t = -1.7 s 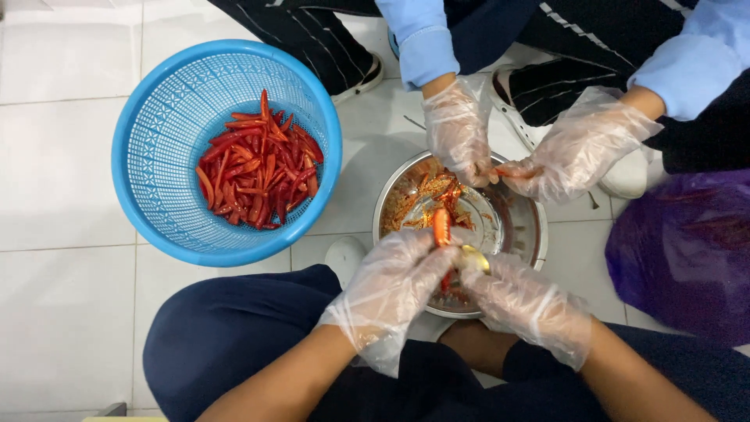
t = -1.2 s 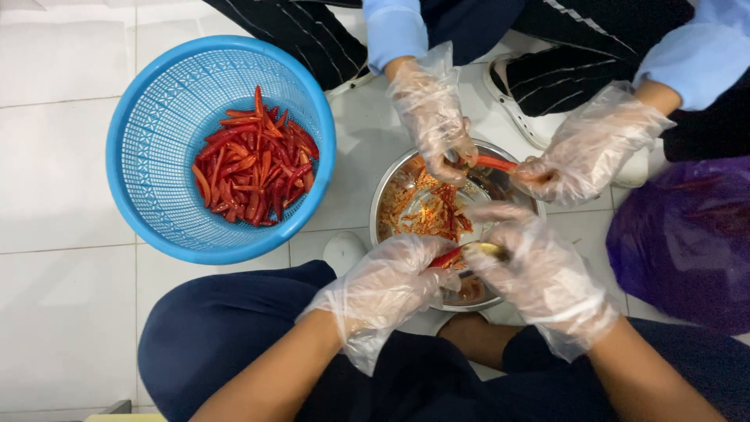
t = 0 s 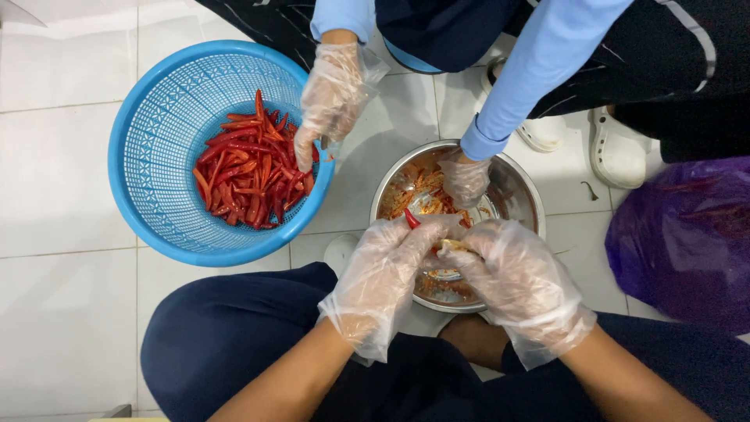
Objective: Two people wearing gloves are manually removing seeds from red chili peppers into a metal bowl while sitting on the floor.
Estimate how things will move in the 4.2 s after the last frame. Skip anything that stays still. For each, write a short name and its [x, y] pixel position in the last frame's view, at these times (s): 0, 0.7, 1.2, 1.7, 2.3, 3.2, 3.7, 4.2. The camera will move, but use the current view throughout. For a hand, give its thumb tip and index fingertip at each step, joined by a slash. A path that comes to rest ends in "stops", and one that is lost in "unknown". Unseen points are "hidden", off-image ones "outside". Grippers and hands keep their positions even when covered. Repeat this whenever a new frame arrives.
small gold spoon: [457, 246] [455, 249] [459, 249] [465, 248] [462, 241] [451, 251] [453, 247] [437, 272]
split red chili pepper: [416, 224] [417, 234] [420, 237] [418, 236] [420, 225] [414, 230] [418, 235] [405, 266]
left hand: [451, 219]/[459, 232] [440, 225]/[450, 233] [436, 232]/[448, 218] [429, 230]/[439, 225] [448, 218]/[450, 217] [439, 200]/[445, 216] [434, 196]/[440, 207] [416, 240]/[423, 238]
right hand: [451, 243]/[461, 266] [443, 248]/[456, 274] [445, 239]/[464, 280] [446, 229]/[465, 273] [446, 226]/[460, 265] [435, 250]/[455, 269] [438, 238]/[458, 265] [422, 256]/[440, 295]

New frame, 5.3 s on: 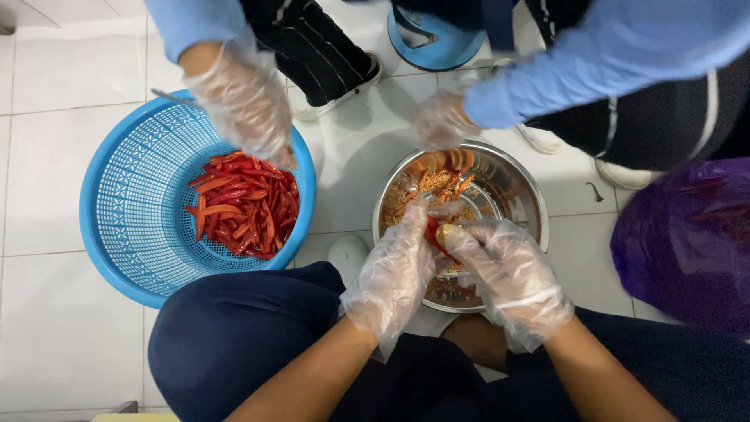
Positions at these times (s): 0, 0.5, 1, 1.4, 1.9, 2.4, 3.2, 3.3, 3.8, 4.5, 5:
small gold spoon: [451, 233] [455, 234] [454, 238] [472, 225] [468, 229] [461, 235] [475, 231] [470, 232] [452, 233] [458, 233] [454, 247]
left hand: [429, 190]/[440, 208] [458, 201]/[452, 219] [438, 212]/[451, 226] [429, 199]/[440, 204] [441, 199]/[437, 206] [419, 202]/[416, 209] [424, 199]/[428, 201] [425, 197]/[429, 196] [444, 203]/[440, 204] [451, 197]/[441, 200] [450, 213]/[435, 216]
right hand: [443, 231]/[449, 263] [441, 237]/[440, 245] [443, 233]/[452, 241] [458, 225]/[462, 238] [457, 228]/[460, 245] [445, 232]/[453, 265] [466, 230]/[471, 244] [464, 232]/[469, 243] [443, 230]/[442, 245] [448, 237]/[459, 236] [458, 233]/[467, 232]

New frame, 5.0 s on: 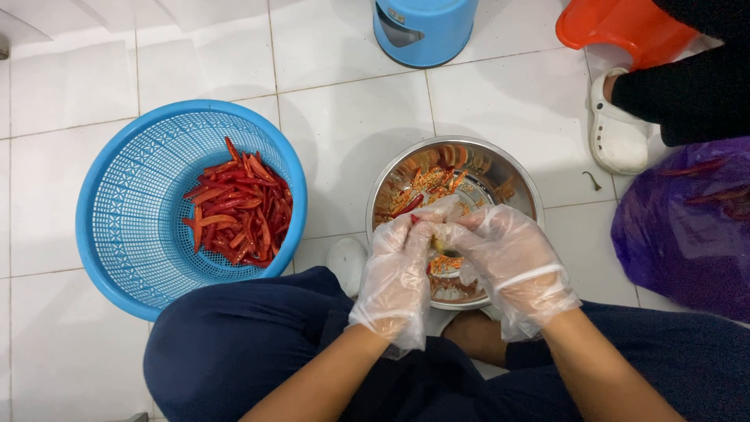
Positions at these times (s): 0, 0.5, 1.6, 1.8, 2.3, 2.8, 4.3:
small gold spoon: [443, 244] [458, 219] [484, 205] [489, 202] [467, 217] [416, 216] [467, 216]
split red chili pepper: [417, 222] [431, 223] [268, 162] hidden hidden hidden hidden
split red chili pepper: [409, 206] [409, 206] [409, 206] [409, 206] [409, 206] [409, 206] [458, 240]
left hand: [434, 210]/[423, 214] [424, 199]/[429, 203] [270, 134]/[282, 154] [228, 156]/[179, 123] [353, 220]/[334, 179] [369, 215]/[358, 177] [443, 210]/[444, 198]
right hand: [445, 230]/[455, 229] [460, 215]/[464, 222] [475, 201]/[488, 224] [455, 207]/[490, 221] [452, 226]/[475, 217] [407, 221]/[418, 223] [464, 200]/[454, 200]

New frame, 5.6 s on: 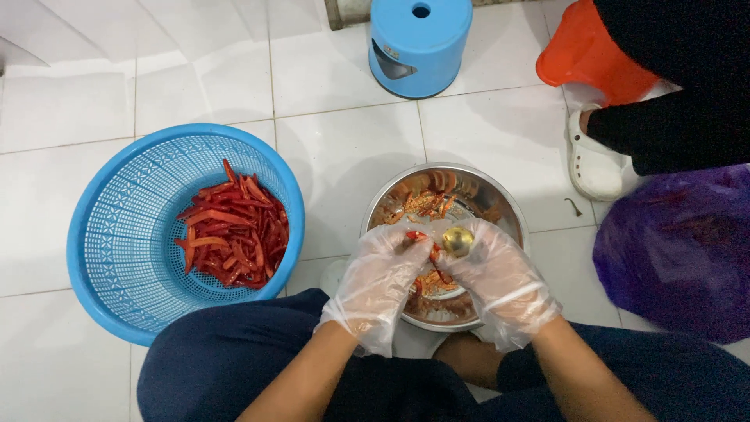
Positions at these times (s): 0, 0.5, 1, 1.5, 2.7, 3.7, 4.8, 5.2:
small gold spoon: [457, 240] [463, 236] [461, 229] [486, 218] [447, 248] [440, 252] [440, 250] [437, 257]
split red chili pepper: [431, 251] [430, 255] [425, 246] [433, 242] [417, 247] [406, 238] stops
left hand: [435, 239]/[433, 236] [423, 253]/[436, 238] [431, 235]/[434, 227] [415, 231]/[416, 225] [425, 240]/[424, 234] [427, 235]/[435, 255] [430, 220]/[436, 233] [430, 225]/[429, 235]
right hand: [423, 254]/[436, 242] [435, 254]/[449, 238] [442, 235]/[452, 233] [493, 221]/[489, 214] [438, 242]/[456, 268] [425, 248]/[423, 256] [432, 241]/[445, 268] [437, 253]/[449, 274]

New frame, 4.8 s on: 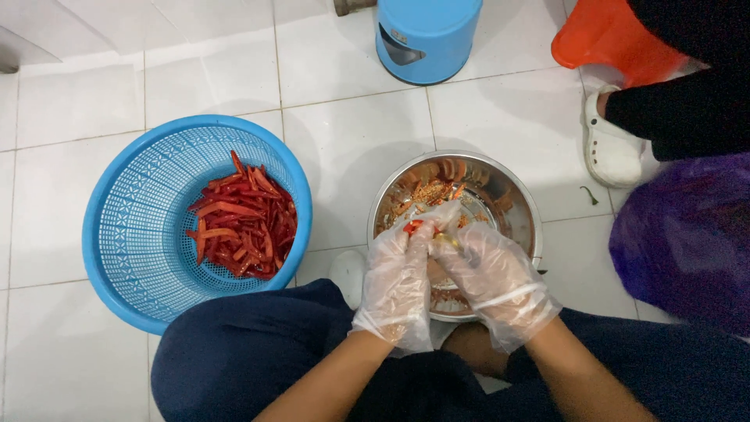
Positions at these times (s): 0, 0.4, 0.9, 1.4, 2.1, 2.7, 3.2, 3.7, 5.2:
small gold spoon: [450, 243] [447, 249] [449, 246] [449, 244] [452, 250] [463, 240] [467, 228] [443, 227] [464, 227]
left hand: [439, 212]/[445, 225] [439, 217]/[438, 227] [440, 224]/[440, 232] [441, 229]/[434, 227] [439, 221]/[438, 224] [425, 208]/[423, 222] [418, 204]/[411, 219] [441, 211]/[448, 220] [408, 198]/[412, 208]
right hand: [441, 233]/[454, 260] [446, 245]/[458, 266] [439, 237]/[459, 261] [442, 242]/[465, 265] [448, 248]/[465, 265] [457, 241]/[466, 260] [459, 237]/[468, 248] [438, 225]/[429, 238] [466, 226]/[470, 257]

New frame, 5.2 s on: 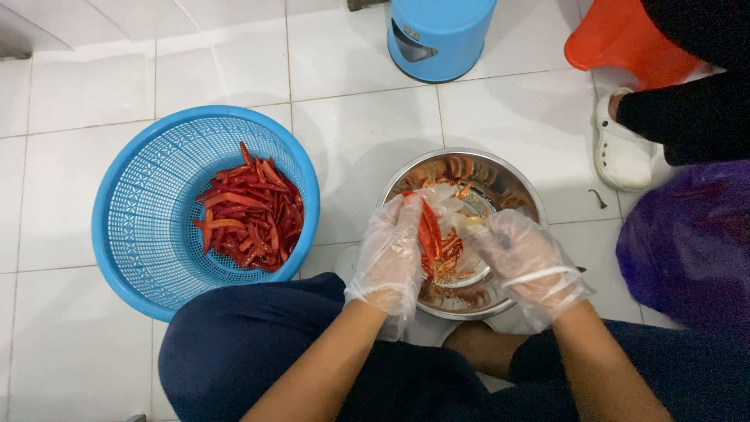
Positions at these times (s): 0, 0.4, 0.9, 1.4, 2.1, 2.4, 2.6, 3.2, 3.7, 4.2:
small gold spoon: [475, 224] [488, 227] [472, 253] [466, 252] [500, 211] [472, 231] [483, 222] [443, 239] [464, 232] [465, 223]
split red chili pepper: [429, 227] [442, 250] [459, 248] [440, 247] [436, 243] [437, 265] [444, 250] [422, 212] [429, 217] [419, 214]
left hand: [419, 193]/[422, 203] [451, 213]/[461, 242] [458, 225]/[464, 247] [469, 223]/[470, 238] [468, 248]/[466, 252] [465, 242]/[464, 251] [448, 215]/[459, 237] [439, 212]/[442, 203] [432, 213]/[437, 205] [426, 206]/[423, 205]
right hand: [477, 223]/[480, 254] [499, 227]/[495, 223] [474, 255]/[487, 263] [463, 256]/[476, 261] [461, 224]/[499, 258] [454, 223]/[476, 252] [458, 218]/[467, 240] [451, 237]/[456, 251] [449, 227]/[467, 261] [471, 225]/[469, 248]

